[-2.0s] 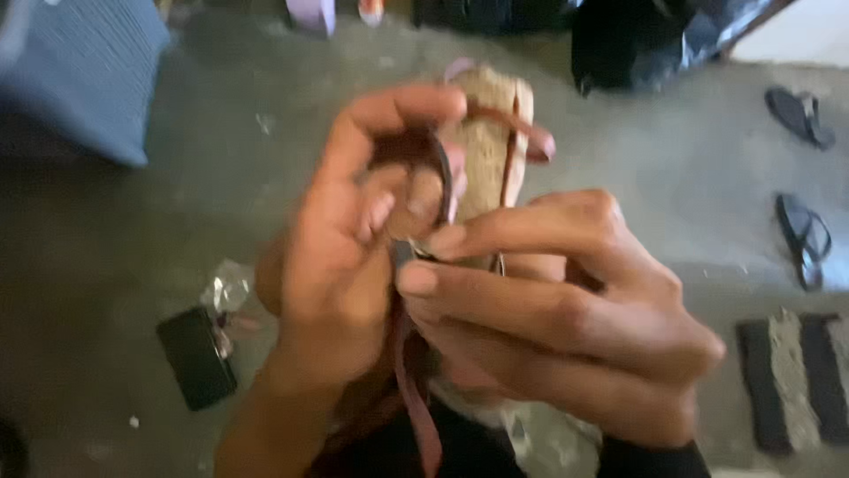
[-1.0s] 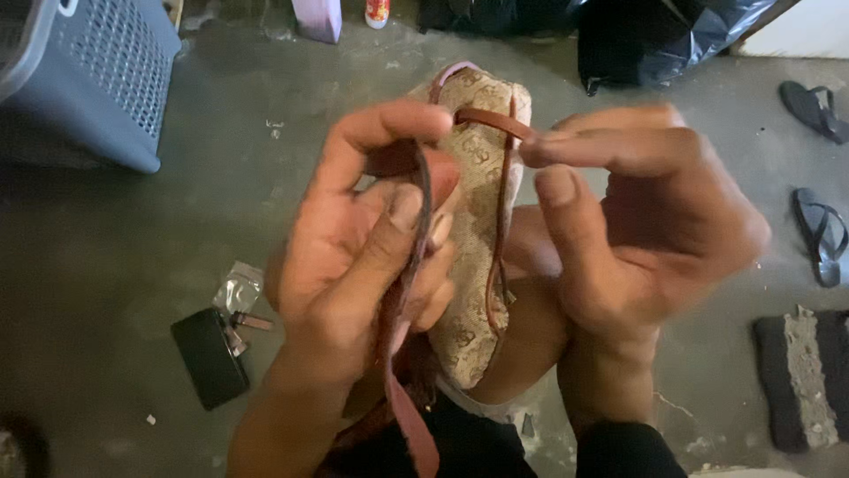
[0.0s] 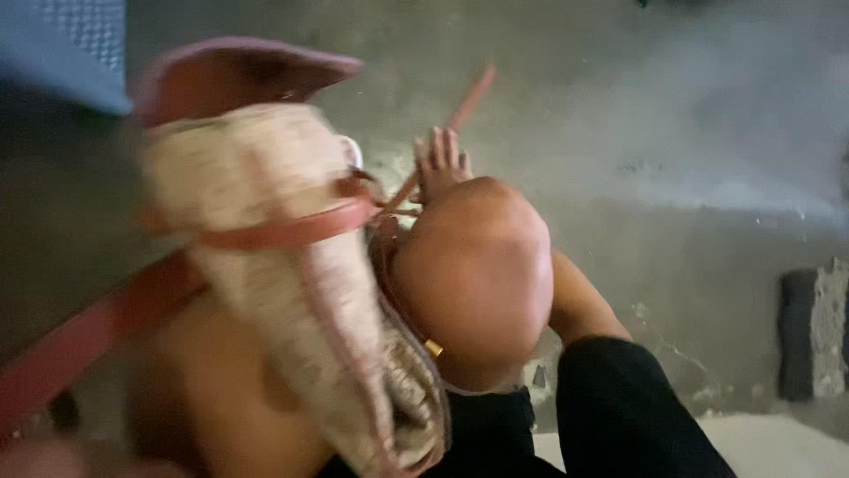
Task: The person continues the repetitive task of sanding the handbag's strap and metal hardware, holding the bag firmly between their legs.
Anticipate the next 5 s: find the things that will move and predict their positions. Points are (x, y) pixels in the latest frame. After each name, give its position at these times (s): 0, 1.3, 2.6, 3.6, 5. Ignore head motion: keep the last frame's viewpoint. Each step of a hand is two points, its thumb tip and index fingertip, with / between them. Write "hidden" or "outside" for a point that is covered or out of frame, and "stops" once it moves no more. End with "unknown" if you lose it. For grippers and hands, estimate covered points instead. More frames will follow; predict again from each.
beige patterned handbag with reddish-brown straps: (299, 259) (481, 196) (641, 293) (597, 296) (574, 315)
folded piece of sandpaper: hidden hidden (617, 357) (755, 279) (589, 223)
left hand: (260, 322)/(319, 277) (575, 331)/(612, 270) (624, 227)/(610, 164) (558, 180)/(556, 133) (576, 208)/(576, 157)
right hand: (411, 194)/(405, 133) (552, 219)/(564, 209) (619, 353)/(666, 362) (790, 278)/(751, 283) (629, 236)/(601, 272)

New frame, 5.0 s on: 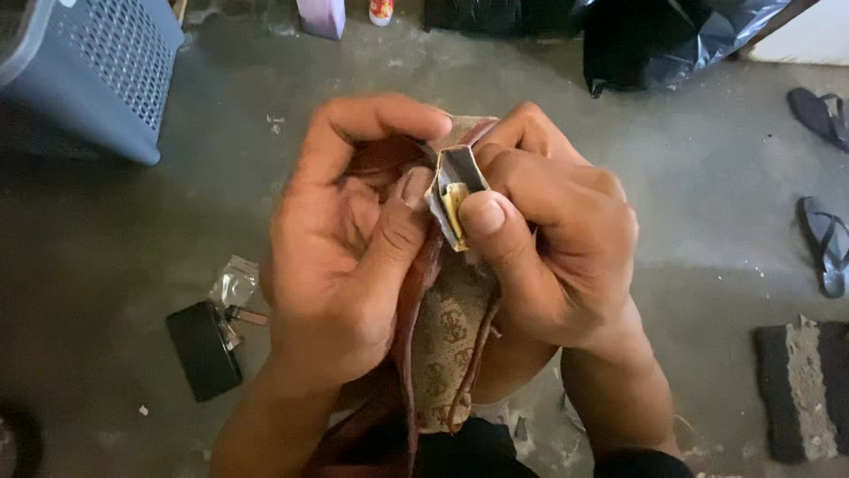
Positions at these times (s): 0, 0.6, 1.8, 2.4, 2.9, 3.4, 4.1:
beige patterned handbag with reddish-brown straps: (448, 292) (481, 274) (444, 277) (442, 309) (451, 343) (452, 327) (468, 292)
folded piece of sandpaper: (455, 195) (729, 68) (416, 319) (429, 246) (426, 297) (440, 278) (576, 246)
left hand: (426, 180)/(429, 128) (425, 188)/(411, 144) (426, 187)/(428, 138) (432, 186)/(439, 136) (444, 202)/(441, 159) (448, 201)/(452, 163) (447, 211)/(442, 182)
right hand: (478, 201)/(489, 244) (710, 140)/(711, 184) (425, 350)/(480, 310) (443, 246)/(500, 242) (424, 306)/(497, 244) (444, 287)/(510, 306) (593, 252)/(576, 295)

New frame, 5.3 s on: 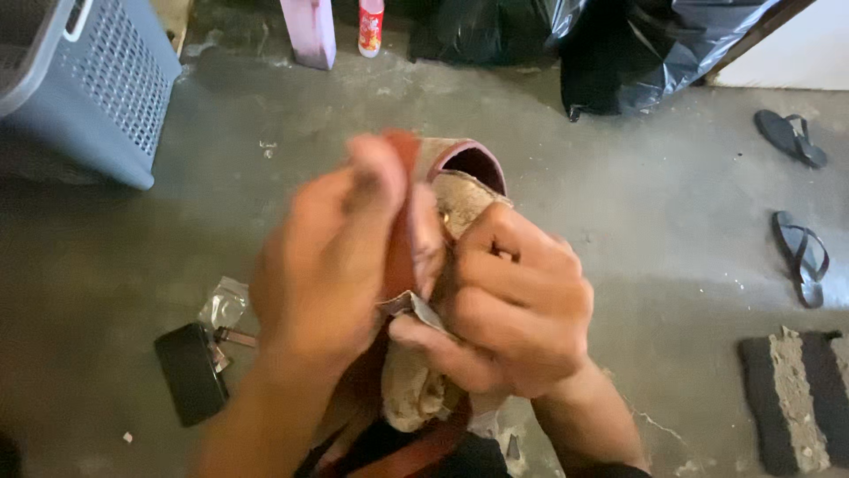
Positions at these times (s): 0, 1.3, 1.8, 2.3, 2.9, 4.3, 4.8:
beige patterned handbag with reddish-brown straps: (438, 279) (358, 348) (393, 323) (399, 264) (393, 333) (392, 315) (392, 252)
folded piece of sandpaper: (411, 311) (328, 271) (388, 253) (348, 292) (410, 255) (373, 255) (359, 293)
left hand: (379, 140)/(388, 244) (300, 175)/(365, 223) (364, 163)/(368, 274) (362, 163)/(354, 282) (362, 215)/(339, 161) (341, 187)/(378, 220) (339, 187)/(388, 219)
right hand: (396, 325)/(471, 324) (320, 279)/(391, 271) (370, 265)/(462, 233) (342, 288)/(421, 335) (458, 182)/(489, 214) (377, 242)/(443, 291) (363, 292)/(417, 314)

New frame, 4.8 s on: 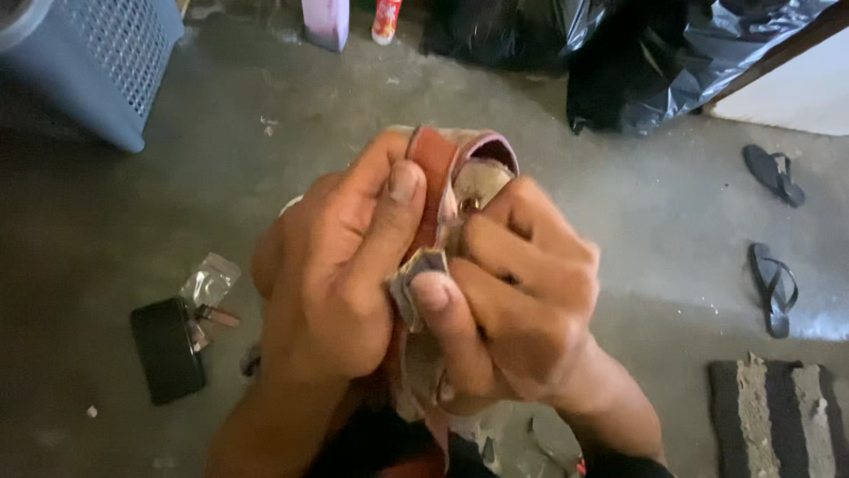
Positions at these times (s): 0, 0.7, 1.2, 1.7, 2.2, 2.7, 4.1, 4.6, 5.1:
beige patterned handbag with reddish-brown straps: (447, 246) (457, 244) (447, 273) (451, 256) (438, 324) (452, 303) (445, 330) (445, 297) (462, 282)
folded piece of sandpaper: (415, 284) (416, 271) (525, 227) (431, 310) (427, 268) (460, 245) (427, 283) (448, 240) (478, 206)
left hand: (409, 171)/(441, 212) (411, 171)/(441, 219) (392, 161)/(429, 208) (418, 173)/(421, 238) (419, 181)/(450, 213) (426, 176)/(459, 209) (422, 180)/(476, 201) (428, 163)/(482, 183) (433, 168)/(486, 166)
right hand: (431, 282)/(465, 312) (434, 263)/(453, 297) (501, 217)/(547, 210) (426, 314)/(456, 310) (423, 289)/(454, 268) (463, 248)/(474, 255) (424, 292)/(475, 314) (468, 231)/(462, 270) (474, 217)/(493, 247)

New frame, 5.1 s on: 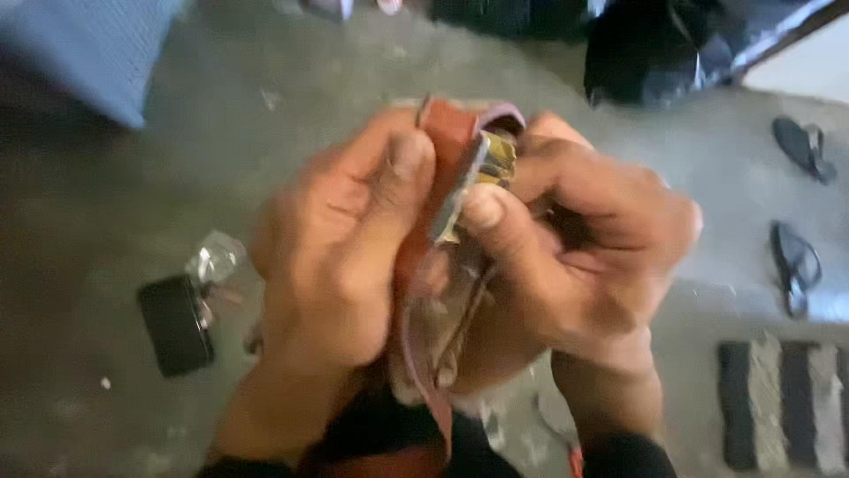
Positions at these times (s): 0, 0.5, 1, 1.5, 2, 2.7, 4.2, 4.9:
beige patterned handbag with reddish-brown straps: (455, 272) (439, 313) (463, 267) (443, 282) (460, 269) (461, 268) (442, 253) (433, 297)
folded piece of sandpaper: (475, 183) (438, 242) (559, 136) (454, 156) (459, 146) (461, 186) (436, 182) (411, 234)
left hand: (415, 138)/(486, 136) (416, 150)/(436, 231) (416, 145)/(466, 234) (359, 245)/(442, 230) (288, 273)/(348, 223) (406, 234)/(387, 167) (394, 240)/(403, 180) (393, 242)/(411, 183)
right hand: (469, 196)/(492, 230) (432, 249)/(465, 264) (582, 132)/(522, 103) (471, 140)/(471, 182) (478, 134)/(480, 175) (482, 184)/(500, 221) (435, 173)/(467, 216) (437, 219)/(452, 260)

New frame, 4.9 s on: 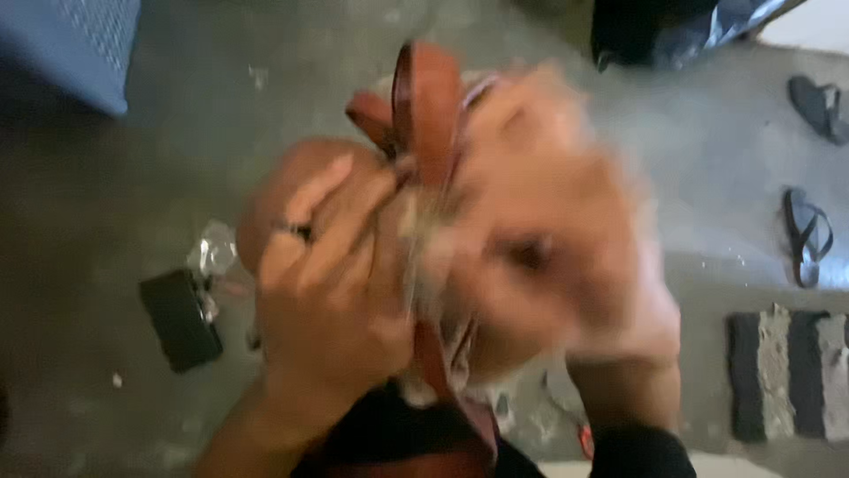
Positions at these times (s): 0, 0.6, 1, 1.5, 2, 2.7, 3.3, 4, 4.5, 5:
beige patterned handbag with reddish-brown straps: (448, 312) (448, 317) (444, 325) (458, 273) (455, 257) (434, 314) (443, 303) (432, 336) (457, 276) (445, 297)
folded piece of sandpaper: (424, 250) (420, 261) (420, 263) (445, 185) (475, 159) (390, 256) (400, 245) (386, 285) (444, 186) (430, 224)
left hand: (404, 253)/(420, 184) (419, 256)/(412, 179) (408, 261)/(407, 194) (418, 256)/(399, 199) (399, 262)/(405, 212) (358, 268)/(377, 280) (366, 268)/(396, 238) (374, 283)/(403, 241) (403, 278)/(428, 226) (399, 273)/(412, 209)
right hand: (455, 233)/(472, 275) (434, 244)/(475, 283) (449, 249)/(487, 288) (445, 176)/(487, 216) (497, 156)/(507, 203) (392, 252)/(448, 278) (413, 242)/(477, 261) (386, 278)/(454, 281) (444, 172)/(484, 225) (434, 237)/(466, 260)

